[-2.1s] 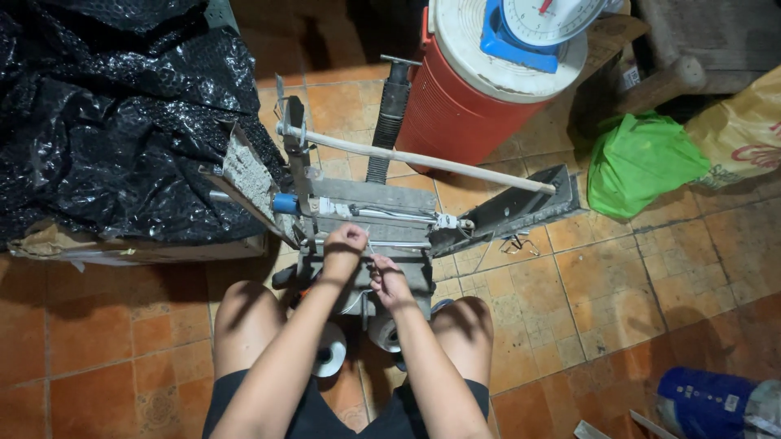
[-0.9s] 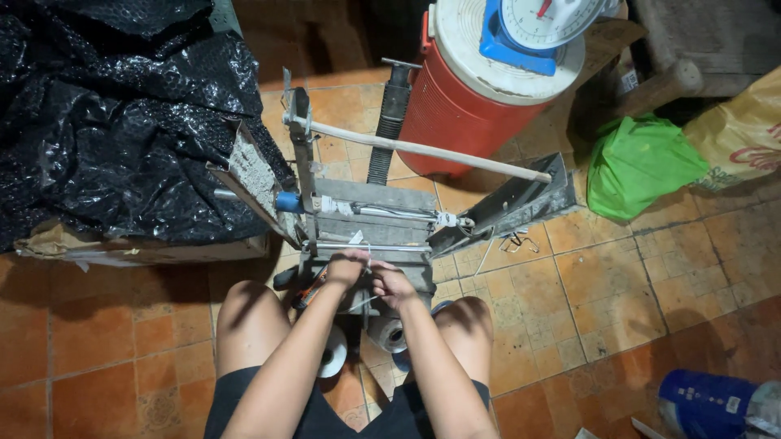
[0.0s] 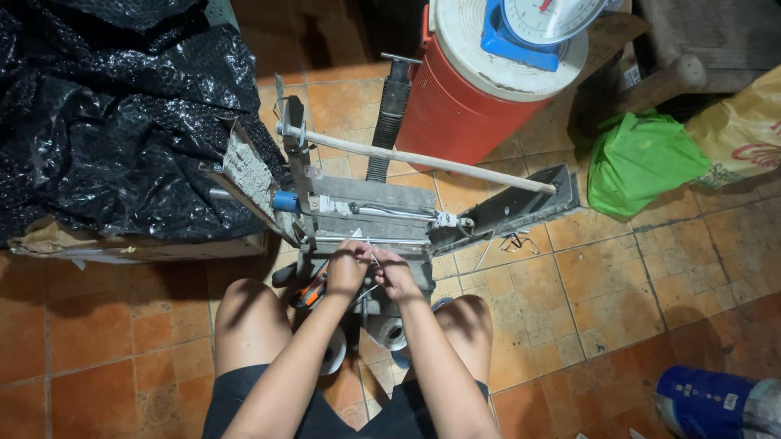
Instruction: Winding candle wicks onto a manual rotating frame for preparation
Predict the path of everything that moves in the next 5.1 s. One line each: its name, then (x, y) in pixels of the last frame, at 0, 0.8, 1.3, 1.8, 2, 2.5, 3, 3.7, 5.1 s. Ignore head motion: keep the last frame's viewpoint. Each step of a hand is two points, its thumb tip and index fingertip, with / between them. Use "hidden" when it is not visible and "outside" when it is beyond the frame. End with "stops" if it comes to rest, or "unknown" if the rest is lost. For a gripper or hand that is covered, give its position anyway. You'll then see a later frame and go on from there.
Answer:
metal rotating winding frame: (370, 209) (370, 209) (370, 209) (370, 209) (370, 209) (376, 210) (383, 254) (383, 203) (389, 234)
white wick string: (371, 252) (370, 249) (370, 244) (366, 237) (370, 254) (369, 270) (367, 337) (386, 236) (388, 238)
thin white crank stick: (483, 254) (483, 254) (483, 254) (483, 254) (483, 254) (490, 257) (564, 354) (500, 237) (604, 223)
left hand: (368, 252)/(366, 251) (369, 247)/(368, 245) (365, 242)/(367, 245) (362, 222)/(358, 227) (368, 248)/(364, 260) (367, 292)/(377, 299) (359, 356)/(368, 364) (365, 353)/(372, 354) (361, 349)/(369, 352)
right hand: (374, 248)/(371, 251) (375, 248)/(372, 248) (375, 247)/(373, 247) (375, 253)/(374, 253) (371, 268)/(372, 266) (473, 268)/(501, 252) (542, 322)/(535, 309) (494, 231)/(493, 230) (608, 190)/(586, 210)

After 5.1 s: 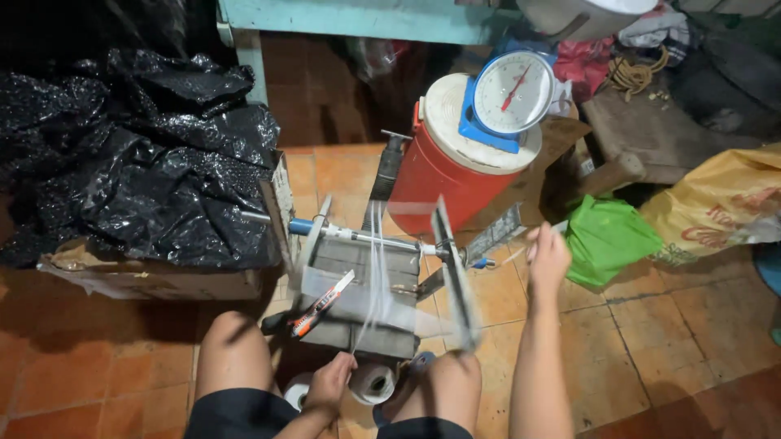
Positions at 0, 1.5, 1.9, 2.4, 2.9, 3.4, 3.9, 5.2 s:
metal rotating winding frame: (378, 254) (378, 238) (390, 245) (375, 246) (377, 238) (377, 242) (373, 249) (376, 242)
white wick string: (377, 268) (374, 246) (390, 258) (374, 257) (375, 240) (378, 237) (373, 259) (374, 247)
thin white crank stick: (535, 244) (516, 310) (538, 244) (523, 246) (508, 315) (519, 241) (522, 290) (494, 265)
left hand: (346, 366)/(353, 370) (356, 355)/(358, 357) (354, 352)/(359, 360) (351, 357)/(353, 367) (349, 356)/(352, 368) (348, 354)/(351, 367) (344, 361)/(351, 369) (348, 353)/(354, 364)
right hand: (544, 230)/(531, 245) (532, 314)/(512, 311) (550, 227)/(540, 240) (527, 244)/(524, 243) (524, 325)/(509, 317) (519, 235)/(519, 237) (525, 284)/(519, 286) (493, 256)/(499, 259)

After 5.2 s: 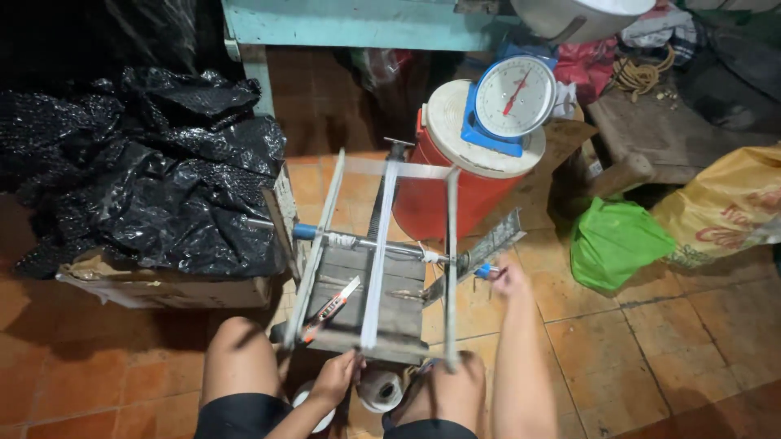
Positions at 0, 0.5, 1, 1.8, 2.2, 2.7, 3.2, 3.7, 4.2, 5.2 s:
white wick string: (379, 254) (385, 269) (386, 230) (388, 233) (389, 271) (393, 237) (394, 227) (380, 268) (391, 253) (381, 264)
thin white crank stick: (500, 271) (531, 232) (503, 306) (484, 292) (534, 232) (507, 298) (528, 225) (534, 288) (495, 288) (529, 310)
right hand: (499, 261)/(506, 264) (527, 235)/(516, 245) (498, 300)/(499, 302) (487, 300)/(491, 298) (534, 225)/(524, 233) (495, 294)/(506, 280) (521, 232)/(520, 232) (533, 281)/(518, 282) (487, 280)/(487, 284) (522, 297)/(508, 299)

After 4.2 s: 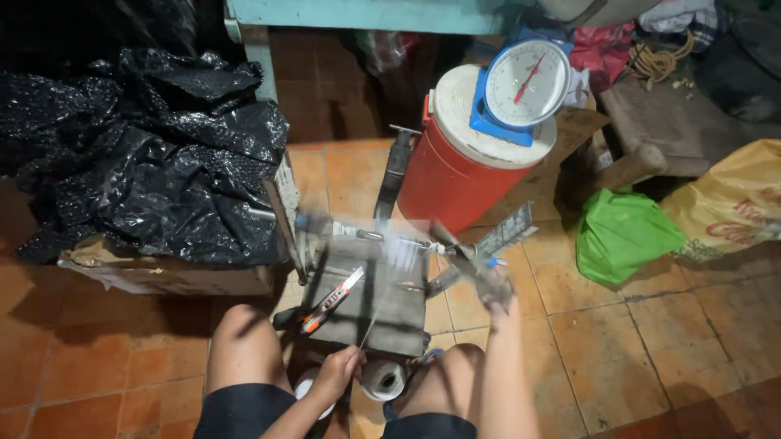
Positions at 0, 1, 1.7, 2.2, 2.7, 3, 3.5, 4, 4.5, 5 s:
metal rotating winding frame: (394, 243) (390, 244) (391, 238) (390, 237) (392, 251) (388, 239) (393, 227) (388, 238) (389, 235) (397, 227)
white wick string: (398, 248) (387, 259) (387, 245) (387, 239) (392, 258) (387, 247) (399, 217) (386, 248) (387, 239) (401, 227)
thin white crank stick: (503, 283) (539, 310) (532, 312) (525, 243) (548, 237) (516, 259) (547, 218) (538, 311) (518, 252) (543, 214)
right hand: (495, 275)/(494, 279) (532, 297)/(518, 299) (539, 302)/(526, 308) (520, 250)/(524, 248) (537, 249)/(534, 242) (523, 244)/(522, 256) (539, 221)/(530, 227) (540, 304)/(529, 309) (515, 255)/(522, 254) (541, 218)/(536, 217)

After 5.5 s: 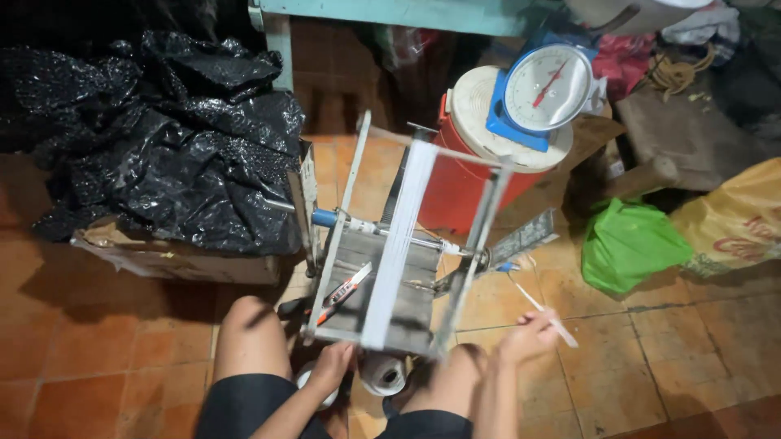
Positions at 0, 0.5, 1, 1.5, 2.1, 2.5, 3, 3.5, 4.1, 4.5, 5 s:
metal rotating winding frame: (399, 235) (401, 235) (409, 252) (404, 228) (407, 228) (402, 230) (405, 227) (401, 247) (397, 239) (406, 230) (397, 248)
white wick string: (397, 244) (400, 241) (406, 254) (408, 218) (411, 216) (403, 220) (410, 209) (400, 255) (395, 245) (412, 212) (392, 258)
thin white crank stick: (544, 313) (537, 252) (558, 255) (504, 288) (565, 228) (513, 301) (558, 229) (554, 288) (536, 318) (561, 221) (540, 318)
right hand: (548, 309)/(541, 309) (545, 251)/(539, 258) (583, 242)/(566, 255) (511, 293)/(518, 290) (554, 237)/(554, 232) (527, 308)/(521, 310) (558, 225)/(552, 234) (554, 290)/(553, 286) (538, 306)/(531, 313) (556, 214)/(550, 232) (553, 321)/(540, 327)

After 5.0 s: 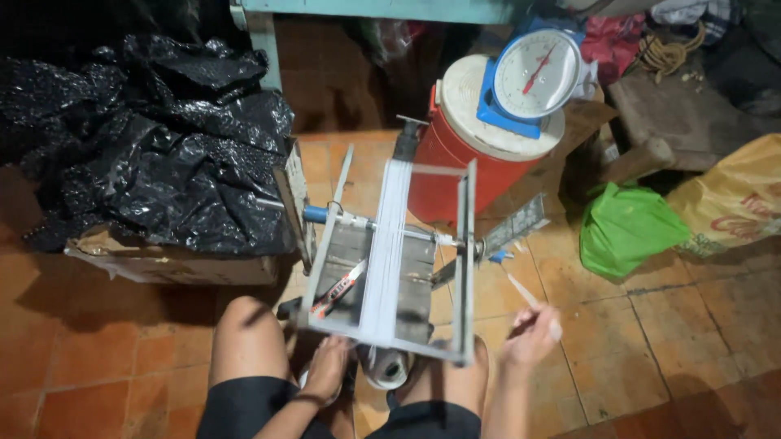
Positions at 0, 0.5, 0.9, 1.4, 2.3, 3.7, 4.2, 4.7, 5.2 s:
metal rotating winding frame: (389, 241) (390, 236) (402, 224) (392, 226) (397, 242) (388, 232) (397, 229) (395, 218) (386, 237)
white wick string: (387, 252) (390, 243) (397, 224) (390, 233) (396, 242) (385, 245) (397, 231) (398, 200) (384, 247)
thin white crank stick: (535, 305) (524, 256) (554, 230) (531, 309) (542, 268) (536, 298) (509, 260) (544, 198) (551, 293)
left hand: (345, 349)/(352, 350) (352, 347)/(356, 355) (357, 345)/(357, 354) (354, 344)/(355, 352) (355, 345)/(350, 351) (346, 344)/(349, 342) (354, 341)/(351, 347) stops
right hand: (548, 307)/(535, 314) (544, 240)/(531, 258) (551, 228)/(543, 235) (524, 300)/(522, 299) (544, 263)/(527, 273) (535, 290)/(535, 293) (511, 248)/(512, 254) (533, 212)/(530, 205) (554, 280)/(547, 290)

